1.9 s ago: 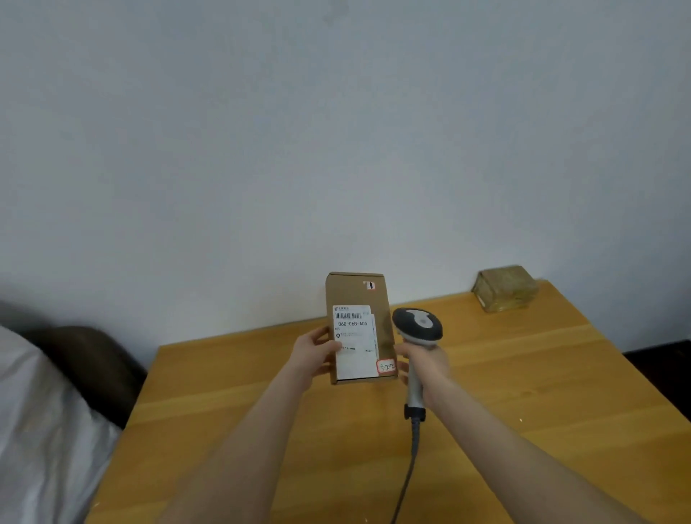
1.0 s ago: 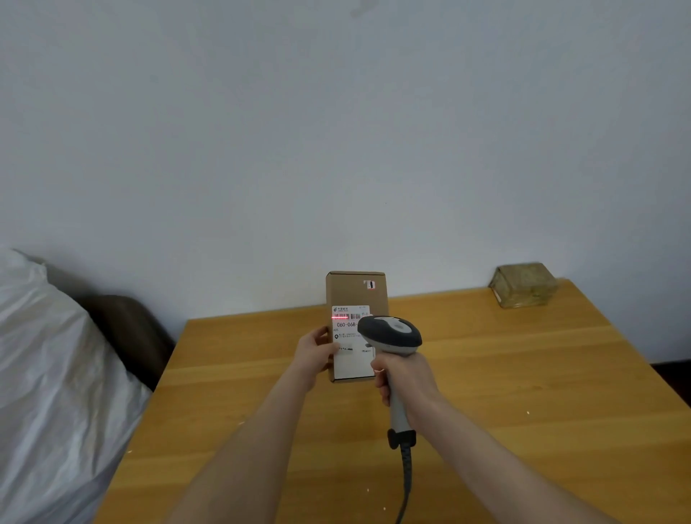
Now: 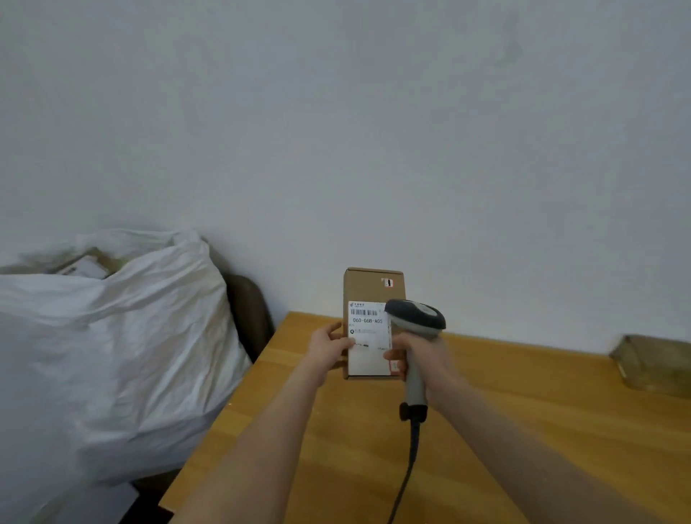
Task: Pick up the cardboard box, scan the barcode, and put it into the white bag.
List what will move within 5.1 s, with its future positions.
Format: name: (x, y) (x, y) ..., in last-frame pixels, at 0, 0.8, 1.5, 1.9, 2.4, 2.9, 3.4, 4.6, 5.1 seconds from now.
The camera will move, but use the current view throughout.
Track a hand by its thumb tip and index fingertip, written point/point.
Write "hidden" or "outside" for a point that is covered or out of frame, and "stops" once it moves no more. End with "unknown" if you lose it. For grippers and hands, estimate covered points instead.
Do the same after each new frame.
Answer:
flat brown cardboard box: (374, 323) (108, 194) (121, 267) stops
small taped cardboard box: (656, 364) (656, 364) (656, 364) (656, 364) (656, 364) (656, 364) (648, 365) (623, 396) (522, 351)
handheld barcode scanner: (416, 337) (172, 241) (191, 282) (254, 352) (526, 492) outside outside outside (606, 364)
left hand: (353, 342)/(342, 323) (77, 210)/(65, 194) (159, 227)/(165, 215) (254, 299)/(263, 286) (435, 414)/(441, 390) (599, 412)/(601, 389) (678, 372)/(653, 356) (663, 355)/(635, 352) (535, 315)/(512, 310)
right hand: (390, 344)/(390, 338) (156, 247)/(158, 247) (182, 275)/(178, 280) (245, 347)/(238, 354) (495, 476)/(491, 481) outside outside outside (566, 354)/(580, 355)

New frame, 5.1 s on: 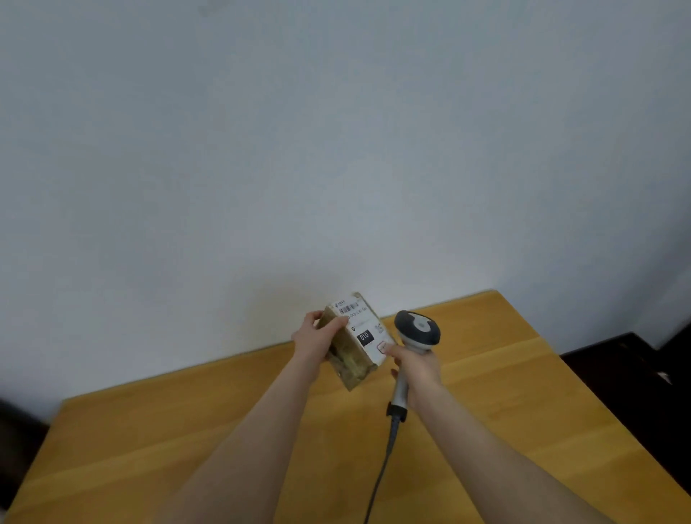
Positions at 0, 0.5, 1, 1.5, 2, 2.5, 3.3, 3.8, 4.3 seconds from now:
small taped cardboard box: (355, 339) (295, 366) (238, 418) (222, 439) (217, 440) (209, 441) (210, 447) (139, 458) outside
handheld barcode scanner: (413, 348) (330, 390) (259, 518) outside outside outside outside outside outside
left hand: (347, 316)/(328, 314) (266, 390)/(261, 379) (192, 477)/(175, 443) (163, 503)/(141, 470) (154, 502)/(135, 470) (144, 504)/(125, 473) (146, 513)/(125, 480) outside/(26, 515) outside
right hand: (381, 351)/(393, 347) (299, 400)/(305, 394) outside outside outside outside outside outside outside

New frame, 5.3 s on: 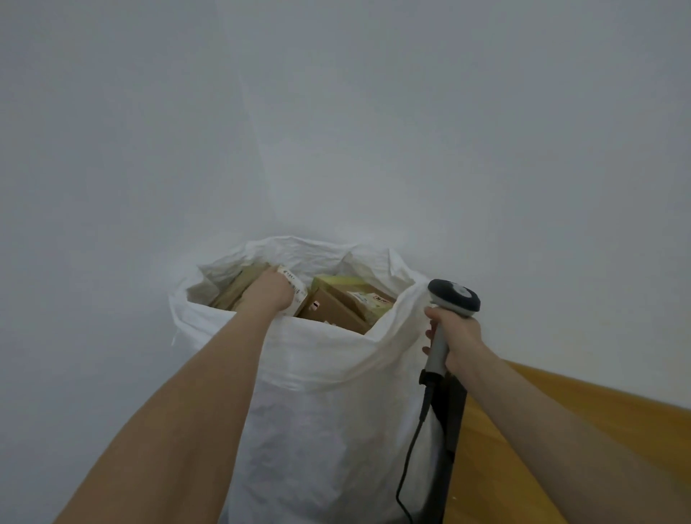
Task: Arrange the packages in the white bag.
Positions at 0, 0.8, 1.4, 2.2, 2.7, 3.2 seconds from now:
small taped cardboard box: (289, 291) (269, 289) (269, 289) hidden hidden hidden
handheld barcode scanner: (449, 316) (564, 494) outside outside outside outside
left hand: (282, 285)/(280, 285) (526, 367)/(518, 343) outside/(688, 520) outside outside outside
right hand: (421, 314)/(428, 316) (529, 464)/(526, 482) outside outside outside outside

